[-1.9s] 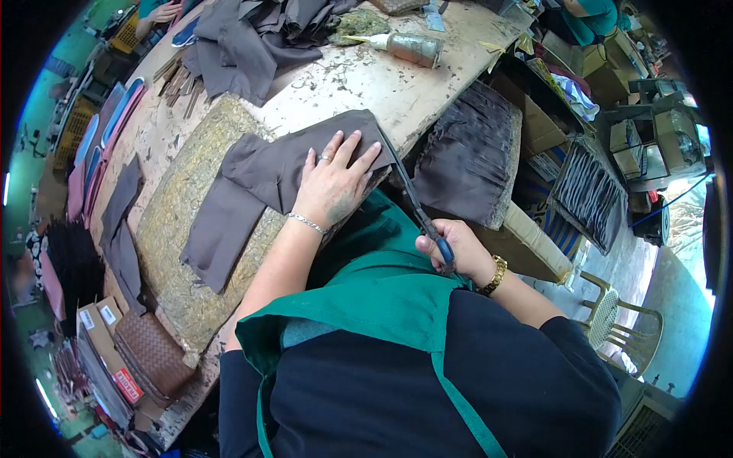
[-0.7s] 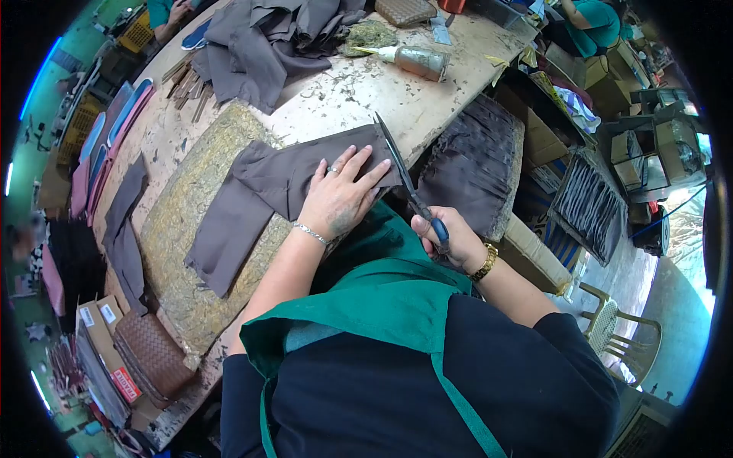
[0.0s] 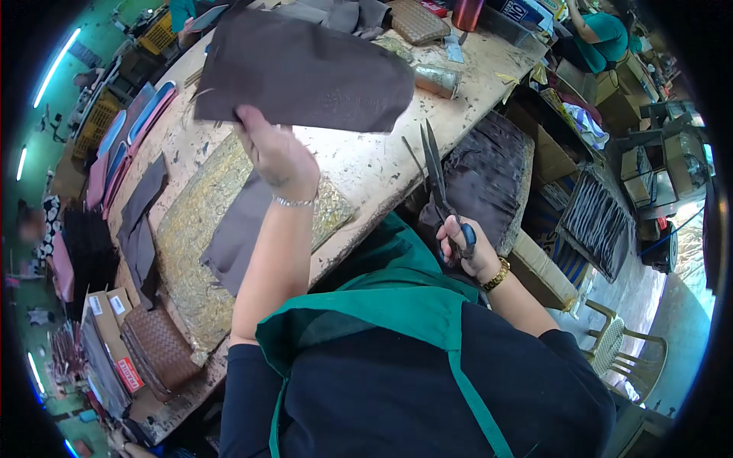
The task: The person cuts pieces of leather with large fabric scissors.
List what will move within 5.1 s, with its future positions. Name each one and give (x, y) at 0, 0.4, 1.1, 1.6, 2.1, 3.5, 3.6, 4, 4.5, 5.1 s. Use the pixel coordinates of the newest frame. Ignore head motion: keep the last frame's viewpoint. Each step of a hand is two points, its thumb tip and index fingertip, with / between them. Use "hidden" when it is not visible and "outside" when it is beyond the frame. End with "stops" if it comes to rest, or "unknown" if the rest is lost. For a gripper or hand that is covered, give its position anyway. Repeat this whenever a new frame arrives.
large fabric scissors: (441, 199) (442, 205) (441, 221) (449, 243) (432, 227) (426, 213) (426, 215) (425, 219) (418, 196) (421, 203)
dark grey-brown fabric panel: (304, 76) (317, 186) (326, 154) (334, 173) (327, 173) (330, 173) (329, 173) (329, 174) (334, 171) (324, 177)
left hand: (243, 111)/(250, 93) (272, 226)/(213, 215) (369, 156)/(366, 131) (370, 183)/(374, 171) (376, 182)/(379, 173) (375, 186)/(381, 176) (375, 186)/(381, 176) (377, 187)/(383, 177) (381, 194)/(385, 183) (352, 142)/(342, 118)
right hand: (448, 216)/(444, 238) (441, 230)/(449, 246) (451, 255)/(456, 264) (462, 289)/(466, 289) (435, 259)/(443, 266) (425, 234)/(438, 250) (424, 237)/(437, 252) (418, 241)/(435, 255) (414, 213)/(422, 235) (420, 227)/(429, 243)

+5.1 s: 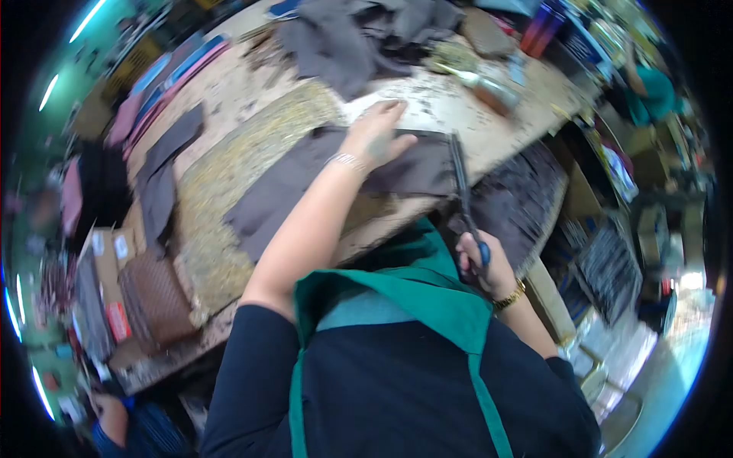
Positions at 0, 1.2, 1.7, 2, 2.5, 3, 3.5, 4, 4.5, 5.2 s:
large fabric scissors: (466, 211) (463, 225) (476, 242) (479, 252) (465, 233) (464, 240) (458, 224) (458, 211) (455, 204) (460, 208)
dark grey-brown fabric panel: (384, 163) (200, 170) stops
dark grey-brown fabric panel: (269, 204) (278, 188) (356, 168) (357, 168) (356, 168) (358, 168) (358, 168) (360, 168) (359, 168) (388, 110)
left hand: (411, 135)/(405, 109) (337, 146)/(337, 140) (415, 180)/(421, 167) (418, 179)/(423, 171) (419, 182)/(425, 173) (418, 181)/(425, 173) (419, 185)/(427, 177) (420, 187)/(428, 178) (417, 188)/(427, 179) (379, 93)/(376, 82)
right hand: (461, 233)/(464, 251) (462, 261)/(468, 270) (480, 275)/(478, 283) (485, 291)/(485, 296) (459, 262)/(463, 273) (455, 272)/(468, 282) (454, 249)/(458, 264) (453, 233)/(459, 252) (451, 225)/(457, 242) (458, 226)/(456, 247)

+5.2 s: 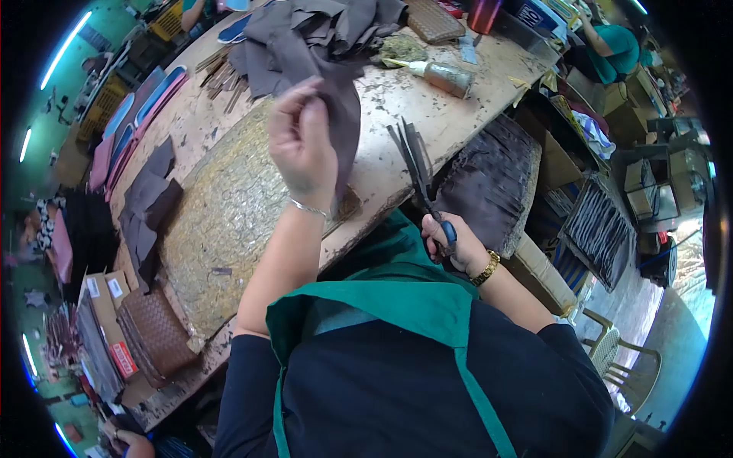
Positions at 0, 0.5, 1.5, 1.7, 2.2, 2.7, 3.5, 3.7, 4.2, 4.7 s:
large fabric scissors: (425, 197) (423, 202) (442, 230) (450, 239) (424, 222) (427, 224) (421, 217) (423, 222) (414, 201) (426, 205)
dark grey-brown fabric panel: (332, 114) (267, 201) (310, 181) (312, 182) (311, 183) (312, 182) (316, 184) stops
left hand: (313, 101)/(309, 91) (245, 255)/(210, 245) (365, 183)/(364, 173) (364, 185)/(365, 178) (366, 189)/(368, 180) (365, 189)/(368, 180) (370, 197)/(374, 188) stops
right hand: (424, 215)/(428, 237) (415, 227)/(432, 237) (452, 270)/(462, 275) (458, 279)/(470, 281) (426, 253)/(437, 259) (426, 257)/(443, 263) (419, 243)/(432, 256) (418, 249)/(435, 259) (412, 226)/(426, 243) (426, 234)/(438, 249)

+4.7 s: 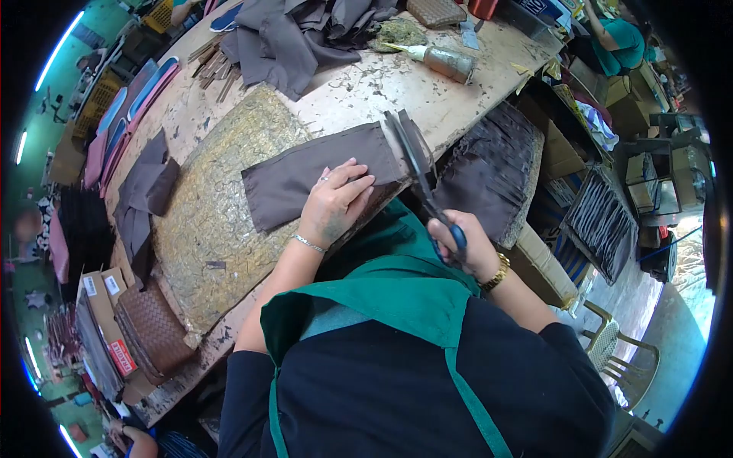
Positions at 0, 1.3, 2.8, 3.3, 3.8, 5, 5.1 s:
large fabric scissors: (426, 195) (411, 91) (424, 190) (436, 218) (432, 210) (430, 218) (432, 220)
dark grey-brown fabric panel: (315, 174) (150, 195) stops
dark grey-brown fabric panel: hidden (290, 50) (289, 190) (305, 178) (272, 190) (310, 175) (308, 179)
left hand: (367, 190)/(371, 179) (311, 93)/(283, 66) (354, 186)/(354, 181) (357, 153)/(357, 147) (231, 230)/(213, 228) (338, 133)/(329, 112) (349, 140)/(337, 116)
right hand: (426, 225)/(438, 240) (414, 133)/(443, 114) (423, 238)/(441, 229) (453, 265)/(450, 261) (445, 259)/(446, 253) (436, 261)/(442, 259) (439, 260)/(443, 259)

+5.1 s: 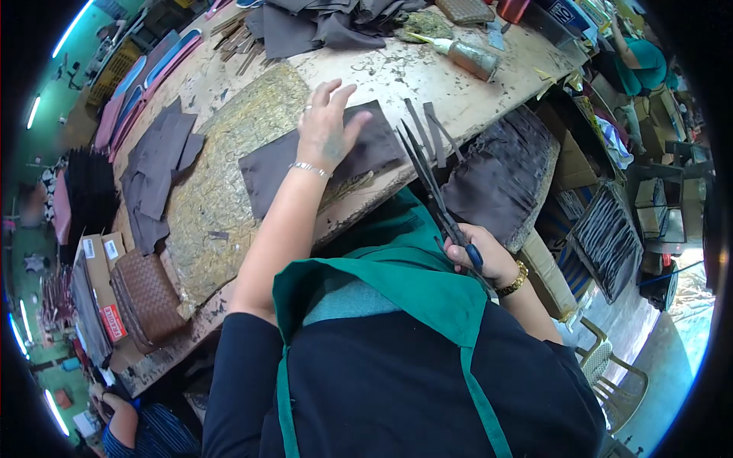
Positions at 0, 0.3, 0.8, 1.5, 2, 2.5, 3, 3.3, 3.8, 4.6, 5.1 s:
large fabric scissors: (443, 210) (454, 220) (460, 232) (442, 213) (445, 221) (440, 215) (436, 211) (439, 218) (428, 194) (422, 178) (425, 186)
left hand: (367, 120)/(358, 96) (380, 160)/(381, 149) (387, 155)/(391, 145) unknown
right hand: (446, 251)/(450, 251) (458, 262)/(464, 262) (464, 269)/(468, 273) (435, 242)/(449, 250) (438, 253)/(453, 259) (432, 245)/(448, 252) (431, 244)/(444, 251) (429, 247)/(448, 256) (422, 226)/(438, 239) (414, 202)/(431, 219) (420, 215)/(437, 230)

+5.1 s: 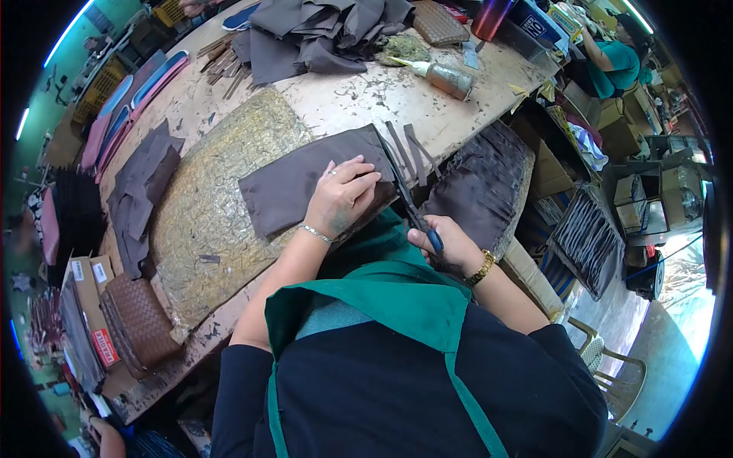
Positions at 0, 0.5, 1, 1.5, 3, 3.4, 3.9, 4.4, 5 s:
large fabric scissors: (409, 204) (405, 191) (433, 195) (438, 181) (423, 203) (423, 209) (434, 214) (443, 242) (430, 237)
dark grey-brown fabric panel: (310, 179) (311, 179) (321, 174) (291, 161) (148, 182) stops
dark grey-brown fabric panel: hidden hidden hidden hidden (271, 155) (283, 96) (306, 181) (308, 200) (308, 202)
left hand: (370, 184)/(377, 176) (371, 187)/(378, 179) (330, 144)/(324, 129) (262, 148)/(255, 143) (234, 180)/(223, 184) (262, 126)/(255, 122) (319, 238)/(305, 213) (371, 197)/(372, 189) (372, 201)/(376, 190)
right hand: (406, 231)/(422, 245) (401, 215)/(417, 232) (429, 226)/(438, 233) (427, 219)/(449, 214) (413, 249)/(421, 239) (414, 254)/(422, 244) (436, 249)/(434, 246) (457, 280)/(459, 279) (438, 268)/(443, 271)

